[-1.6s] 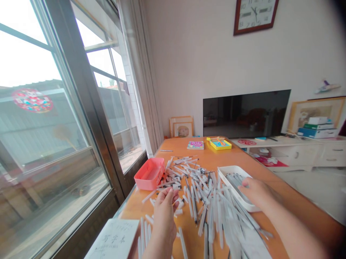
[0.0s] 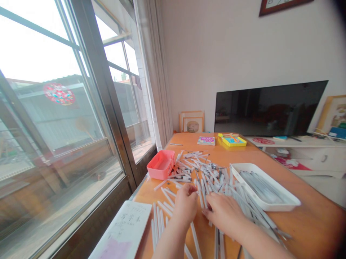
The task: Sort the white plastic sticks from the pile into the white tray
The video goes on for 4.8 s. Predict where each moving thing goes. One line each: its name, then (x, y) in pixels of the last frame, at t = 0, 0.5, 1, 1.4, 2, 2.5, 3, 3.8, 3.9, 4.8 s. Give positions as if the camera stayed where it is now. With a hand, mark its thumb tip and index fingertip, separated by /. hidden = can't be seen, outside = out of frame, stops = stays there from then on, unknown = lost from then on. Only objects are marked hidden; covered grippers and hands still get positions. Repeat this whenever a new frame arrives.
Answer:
translucent white pen barrel: hidden hidden hidden hidden hidden (198, 199) (193, 203) (200, 191) (199, 192) (196, 196)
thin black ink refill: hidden hidden hidden hidden hidden hidden outside (262, 252) (260, 250) (212, 189)
left hand: (197, 195)/(198, 192) (197, 195)/(196, 192) (194, 194)/(194, 189) (190, 191)/(191, 187) (195, 188)/(197, 189) (200, 184)/(200, 191) (197, 181)/(195, 186) (203, 187)/(204, 186) (202, 188)/(204, 185) (199, 183)/(197, 187)
right hand: (208, 210)/(211, 210) (211, 204)/(213, 207) (218, 217)/(214, 219) (200, 240)/(205, 242) (208, 202)/(212, 211) (215, 192)/(214, 197) (236, 210)/(233, 214) outside outside (214, 194)/(212, 194)

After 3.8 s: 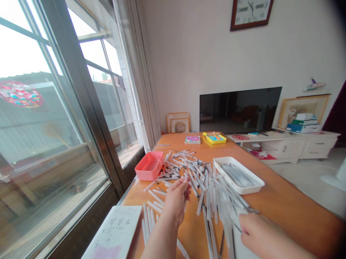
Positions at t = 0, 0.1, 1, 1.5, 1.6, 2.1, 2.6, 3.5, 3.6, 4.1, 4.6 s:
translucent white pen barrel: (186, 186) (186, 187) (183, 190) (189, 188) (191, 187) (194, 189) (197, 191) (197, 199) (197, 199) (189, 198) (181, 193)
thin black ink refill: (238, 228) (236, 227) (195, 181) (203, 164) (205, 167) (204, 174) (206, 177) (200, 190) hidden hidden hidden
left hand: (189, 181)/(190, 181) (188, 182)/(190, 180) (185, 178)/(184, 182) (192, 189)/(195, 183) (193, 192)/(197, 187) (196, 197)/(202, 192) (200, 200)/(206, 197) (201, 192)/(200, 191) (201, 190)/(200, 190) (192, 186)/(190, 187) (182, 185)/(182, 185)
right hand: (251, 234)/(251, 237) (251, 234)/(251, 236) (197, 186)/(196, 186) (214, 162)/(209, 162) (215, 161)/(211, 162) (213, 165)/(209, 163) (212, 167)/(208, 163) (201, 179)/(200, 178) (200, 179)/(199, 182) (209, 174)/(204, 172) (202, 176)/(199, 178)

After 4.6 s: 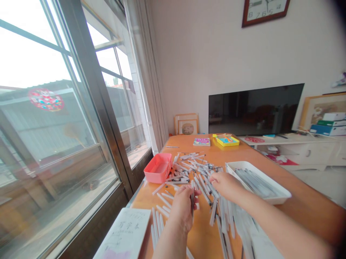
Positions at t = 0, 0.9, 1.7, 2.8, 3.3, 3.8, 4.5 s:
translucent white pen barrel: (192, 199) (192, 199) (207, 193) (209, 197) (211, 195) stops
left hand: (194, 190)/(193, 189) (194, 189)/(194, 190) (208, 192)/(207, 196) (214, 196)/(210, 201) (218, 194)/(212, 200) (219, 196)/(211, 201) (214, 197)/(211, 200)
right hand: (215, 181)/(211, 183) (203, 176)/(203, 180) (215, 183)/(212, 187) (215, 190)/(216, 196) (211, 185)/(219, 197) (210, 185)/(217, 197) (214, 186)/(218, 197)

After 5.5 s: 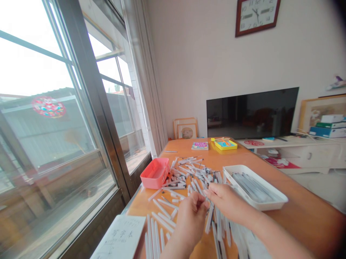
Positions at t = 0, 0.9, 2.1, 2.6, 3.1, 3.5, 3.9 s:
translucent white pen barrel: (206, 200) (205, 200) (205, 194) (178, 210) (176, 199) (179, 198) (181, 197)
left hand: (208, 204)/(206, 209) (208, 202)/(206, 207) (170, 184)/(171, 189) (162, 188)/(159, 187) (161, 187)/(159, 186) (166, 186)/(165, 184) (170, 187)/(169, 185)
right hand: (206, 191)/(216, 200) (206, 192)/(211, 200) (206, 193)/(209, 200) (190, 208)/(188, 211) (191, 210)/(190, 210) (190, 209)/(189, 209) (189, 206)/(188, 206)

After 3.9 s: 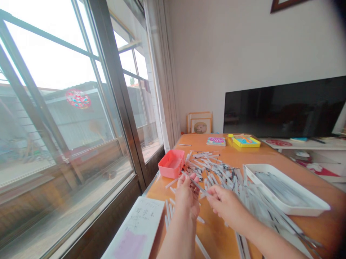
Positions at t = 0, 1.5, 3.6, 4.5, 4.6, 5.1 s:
translucent white pen barrel: (199, 187) (203, 185) (271, 174) (269, 177) (268, 178) hidden
left hand: (188, 177)/(187, 175) (194, 174)/(195, 178) unknown
right hand: (208, 197)/(207, 197) (213, 191)/(212, 196) (282, 180)/(284, 184) (280, 189)/(280, 189) (279, 188)/(281, 189) (257, 174)/(262, 179)

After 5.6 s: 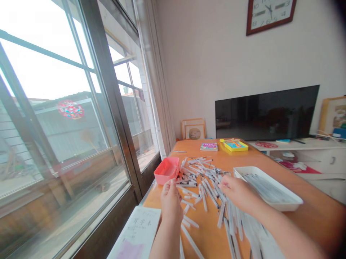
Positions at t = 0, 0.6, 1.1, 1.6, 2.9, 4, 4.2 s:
white pen with black tip: hidden hidden hidden hidden (181, 182) (167, 186) (168, 186)
left hand: (175, 178)/(175, 183) (175, 183)/(172, 184) (174, 186)/(170, 184) (170, 185)/(167, 184) (172, 185)/(170, 184) (164, 182)/(165, 183) (164, 182)/(165, 183)
right hand: (222, 186)/(225, 190) (214, 192)/(212, 193) (201, 190)/(197, 190) (192, 192)/(195, 193) (194, 187)/(194, 188) (196, 189)/(193, 189) (193, 189)/(190, 189)

